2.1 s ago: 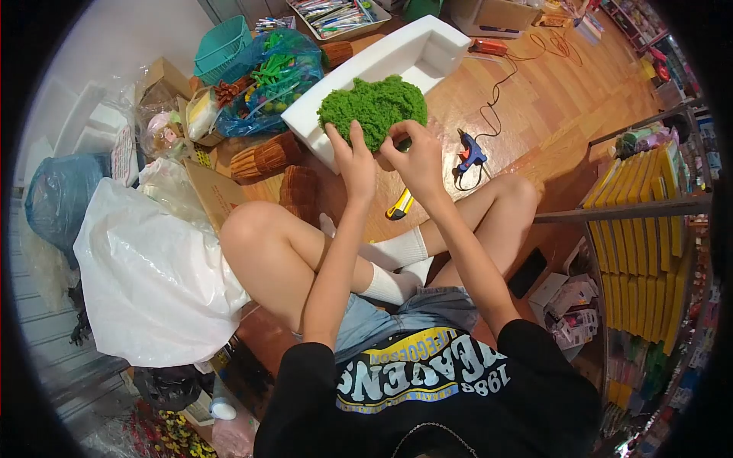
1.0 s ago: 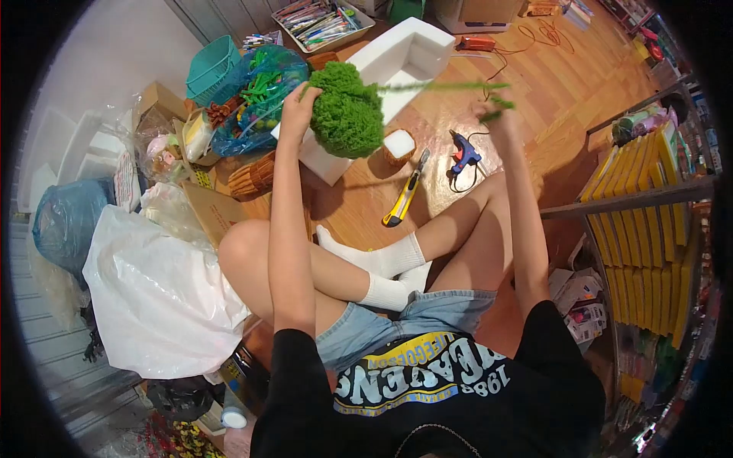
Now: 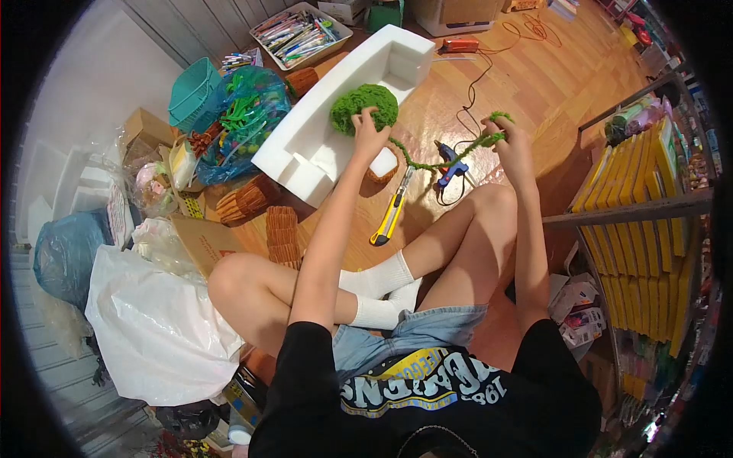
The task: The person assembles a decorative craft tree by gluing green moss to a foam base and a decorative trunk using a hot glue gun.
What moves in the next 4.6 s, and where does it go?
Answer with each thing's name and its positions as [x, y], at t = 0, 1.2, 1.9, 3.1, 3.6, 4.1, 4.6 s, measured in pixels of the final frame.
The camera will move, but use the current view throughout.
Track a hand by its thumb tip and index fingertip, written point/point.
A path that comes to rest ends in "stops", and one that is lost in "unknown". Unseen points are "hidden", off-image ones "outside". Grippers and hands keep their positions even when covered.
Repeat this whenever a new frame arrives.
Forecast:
blue hot glue gun: [451, 164] [452, 160] [451, 148] [398, 163] [399, 165] [434, 156] [449, 165]
left hand: [388, 128]/[372, 106] [329, 185]/[315, 190] [331, 181]/[334, 160] [335, 173]/[330, 177] [344, 175]/[341, 171] [339, 172]/[342, 164] [342, 175]/[346, 165]
right hand: [490, 123]/[487, 124] [447, 159]/[468, 168] [443, 159]/[456, 153] [390, 165]/[403, 180] [392, 166]/[403, 178] [434, 150]/[430, 161] [450, 159]/[451, 175]

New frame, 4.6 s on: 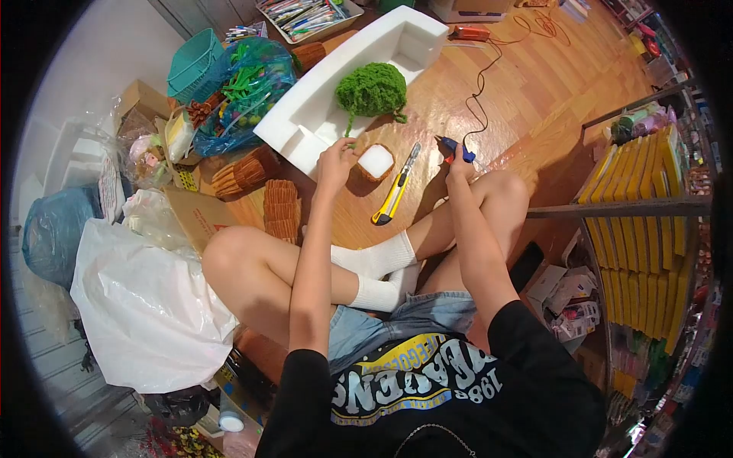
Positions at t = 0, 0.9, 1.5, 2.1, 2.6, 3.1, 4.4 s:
brown trunk-like pot with white foam insert: [374, 164] [374, 164] [374, 164] [378, 162] [367, 117] [362, 120] [348, 119]
left hand: [349, 150]/[353, 140] [365, 149]/[361, 145] [366, 150]/[361, 147] [370, 149]/[364, 155] [361, 122]/[358, 108] [373, 135]/[336, 119] [370, 135]/[321, 110]
right hand: [457, 142]/[456, 159] [383, 142]/[383, 137] [375, 144]/[379, 143] [373, 180]/[387, 142] [398, 134]/[405, 91] [377, 119]/[376, 95] unknown

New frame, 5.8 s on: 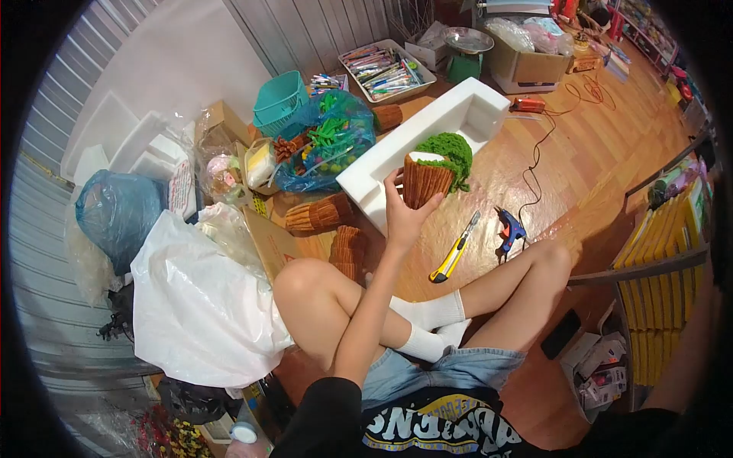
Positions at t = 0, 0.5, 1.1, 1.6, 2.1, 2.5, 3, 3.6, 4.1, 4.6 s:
blue hot glue gun: [510, 228] [510, 228] [510, 228] [510, 228] [508, 219] [509, 223] [510, 200] [478, 215] [478, 215] [486, 211]
left hand: [441, 196]/[402, 170] [442, 196]/[402, 169] [442, 202]/[408, 166] [435, 203]/[413, 166] [415, 186]/[406, 166] [404, 194]/[407, 170] [413, 197]/[401, 167] [421, 202]/[397, 158] stops

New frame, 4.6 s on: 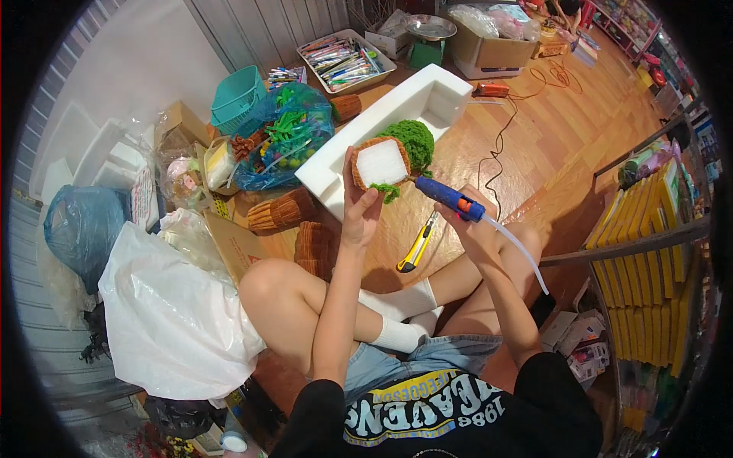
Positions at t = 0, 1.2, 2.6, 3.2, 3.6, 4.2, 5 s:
blue hot glue gun: [450, 199] [471, 179] [480, 183] [464, 201] stops
brown trunk-like pot with white foam insert: [380, 165] [361, 162] [368, 166] [376, 170] [378, 175] stops
left hand: [378, 191]/[353, 149] [351, 179]/[341, 163] [356, 183]/[348, 167] [363, 188]/[351, 168] [367, 192]/[353, 172] [371, 193]/[356, 168] [378, 195]/[366, 169]
right hand: [434, 208]/[452, 209] [475, 172]/[465, 181] [474, 176]/[471, 185] [393, 214]/[409, 186] [388, 221]/[394, 210] [397, 206]/[402, 200] [403, 198]/[409, 188]

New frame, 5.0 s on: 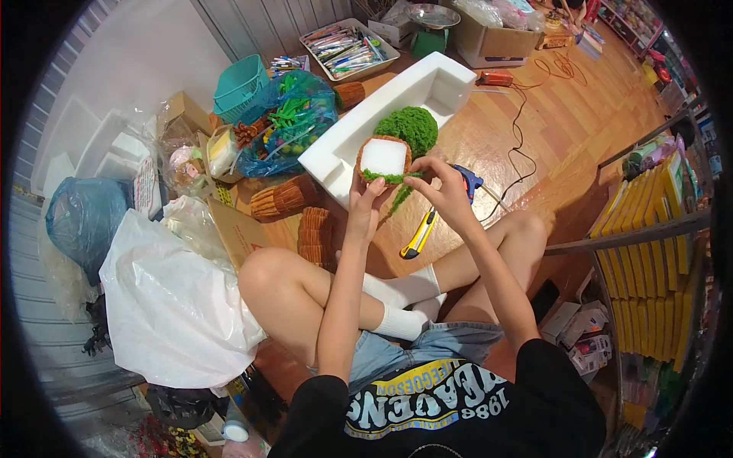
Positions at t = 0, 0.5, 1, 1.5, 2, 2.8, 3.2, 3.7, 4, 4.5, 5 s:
brown trunk-like pot with white foam insert: [384, 161] [391, 163] [393, 163] [387, 165] [390, 166] [390, 169] [396, 174] [395, 174] [396, 173] [400, 168] [397, 163]
left hand: [382, 178]/[370, 153] [389, 183]/[382, 161] [391, 179]/[380, 160] [391, 178]/[377, 164] [396, 184]/[379, 161] [403, 190]/[378, 157] [407, 195]/[385, 161] [406, 193]/[374, 156] [410, 194]/[381, 157] [408, 193]/[378, 155] [394, 186]/[369, 152]
right hand: [407, 182]/[413, 172] [411, 182]/[420, 168] [410, 194]/[416, 179] [412, 204]/[413, 192] [416, 181]/[417, 164] [408, 184]/[417, 164] [410, 191]/[415, 154] [410, 190]/[415, 158] [412, 189]/[417, 159] [400, 201]/[419, 152] [410, 202]/[420, 176]

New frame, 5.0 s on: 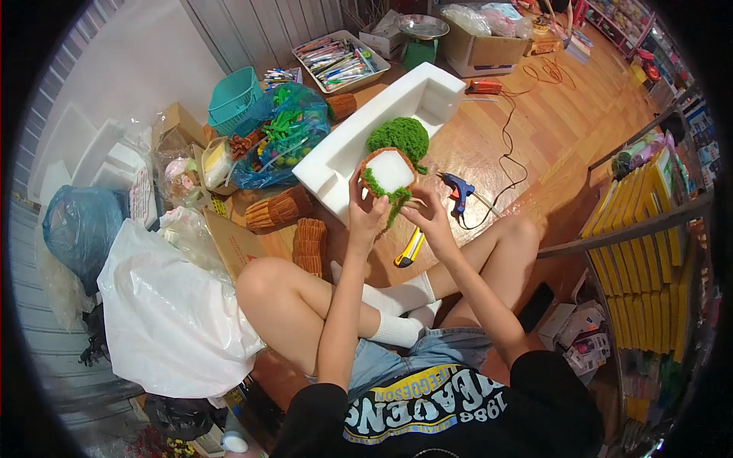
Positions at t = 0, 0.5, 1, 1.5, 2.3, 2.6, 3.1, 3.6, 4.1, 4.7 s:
blue hot glue gun: [458, 191] [458, 191] [459, 186] [470, 167] [445, 225] [443, 225] [448, 222] [453, 217] [450, 211] [447, 203]
brown trunk-like pot with white foam insert: [389, 173] [378, 177] [369, 175] [368, 177] [379, 180] [379, 180] [379, 180] [379, 180] [383, 181] [387, 181]
left hand: [387, 195]/[362, 162] [389, 201]/[360, 168] [366, 199]/[372, 173] [374, 198]/[360, 170] [394, 209]/[356, 164] [395, 209]/[356, 164] [393, 208]/[356, 164] [392, 207]/[356, 164] [399, 214]/[360, 161] [402, 217]/[362, 160]
right hand: [403, 210]/[412, 185] [399, 222]/[401, 210] [455, 194]/[469, 200] [466, 177]/[465, 179] [433, 234]/[447, 224] [427, 234]/[449, 230] [432, 232]/[453, 228] [437, 226]/[457, 224] [434, 221]/[457, 219] [431, 214]/[456, 211]

